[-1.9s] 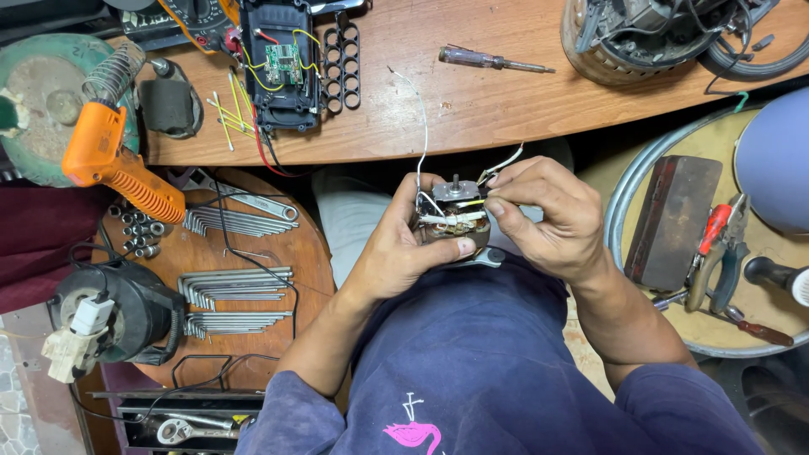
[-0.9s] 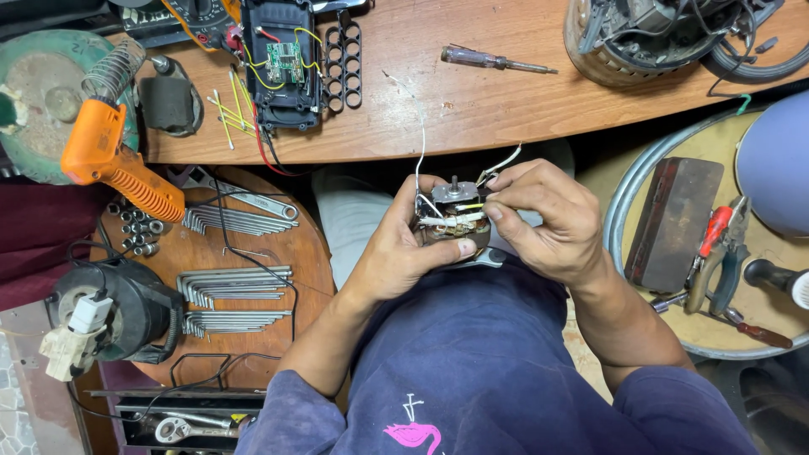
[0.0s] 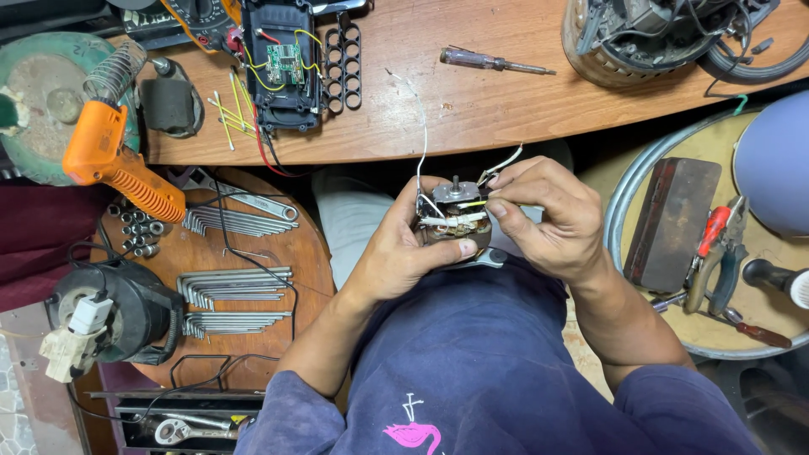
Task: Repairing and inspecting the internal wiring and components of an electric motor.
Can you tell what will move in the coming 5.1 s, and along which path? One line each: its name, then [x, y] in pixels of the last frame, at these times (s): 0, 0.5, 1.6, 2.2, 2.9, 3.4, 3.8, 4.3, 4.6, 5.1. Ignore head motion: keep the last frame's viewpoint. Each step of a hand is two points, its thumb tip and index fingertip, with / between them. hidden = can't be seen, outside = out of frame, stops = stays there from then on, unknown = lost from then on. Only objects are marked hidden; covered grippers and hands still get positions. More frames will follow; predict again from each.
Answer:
small electric motor with white wires: [455, 224] [455, 224] [455, 224] [455, 222] [455, 224] [454, 221] [459, 215] [457, 210] [451, 203] [450, 203]
yellow cotton swab: [494, 202] [492, 205] [493, 202] [494, 202] [491, 203] [493, 196] [499, 191] [494, 185] [526, 170] [532, 157]
left hand: [470, 246]/[456, 189] [472, 248]/[456, 188] [473, 248]/[459, 188] [473, 246]/[456, 186] [471, 247]/[453, 187] [474, 245]/[455, 185] [478, 240]/[459, 182] [474, 236]/[458, 175] [462, 226]/[448, 167] [462, 230]/[451, 170]
right hand: [494, 197]/[494, 202] [489, 201]/[489, 203] [491, 198]/[492, 198] [493, 197]/[491, 199] [489, 199]/[489, 199] [489, 194]/[487, 194] [499, 189]/[497, 188] [490, 185]/[489, 185] [516, 164]/[513, 170] [527, 156]/[522, 157]

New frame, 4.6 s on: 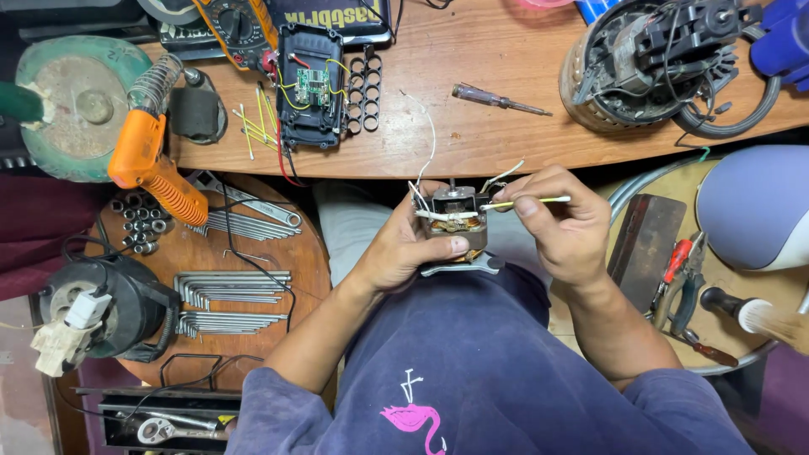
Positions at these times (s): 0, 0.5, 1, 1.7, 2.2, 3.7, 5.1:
yellow cotton swab: [526, 202] [530, 192] [513, 199] [498, 203] stops
right hand: [518, 197]/[514, 201] [526, 191]/[521, 191] [504, 205]/[508, 197] [488, 201]/[491, 198] [486, 201]/[487, 202] stops

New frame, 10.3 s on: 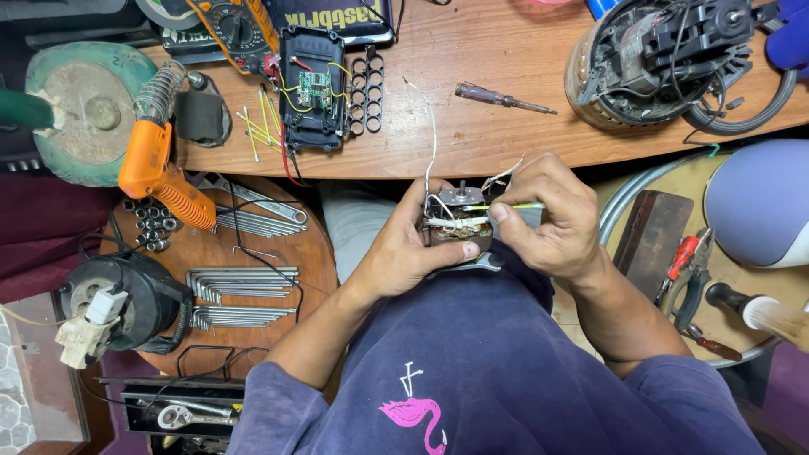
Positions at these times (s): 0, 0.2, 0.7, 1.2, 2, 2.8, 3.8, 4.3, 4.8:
small electric motor with white wires: [459, 227] [458, 225] [457, 225] [456, 223] [452, 177] [453, 133] [453, 128] [456, 121] [458, 114]
yellow cotton swab: [506, 206] [506, 204] [506, 206] [501, 203] [531, 151] [534, 131] [509, 135] stops
left hand: [479, 253]/[463, 194] [478, 253]/[464, 194] [477, 251]/[463, 195] [479, 251]/[464, 192] [464, 208]/[458, 146] [444, 150]/[471, 109] [451, 132]/[457, 97] [445, 153]/[452, 87] [444, 147]/[454, 62]
right hand: [495, 203]/[498, 205] [496, 201]/[500, 206] [497, 203]/[501, 206] [491, 201]/[494, 203] [534, 146]/[526, 145] [540, 134]/[535, 131] [518, 133]/[515, 136] [516, 136]/[513, 137] [513, 132]/[510, 131]

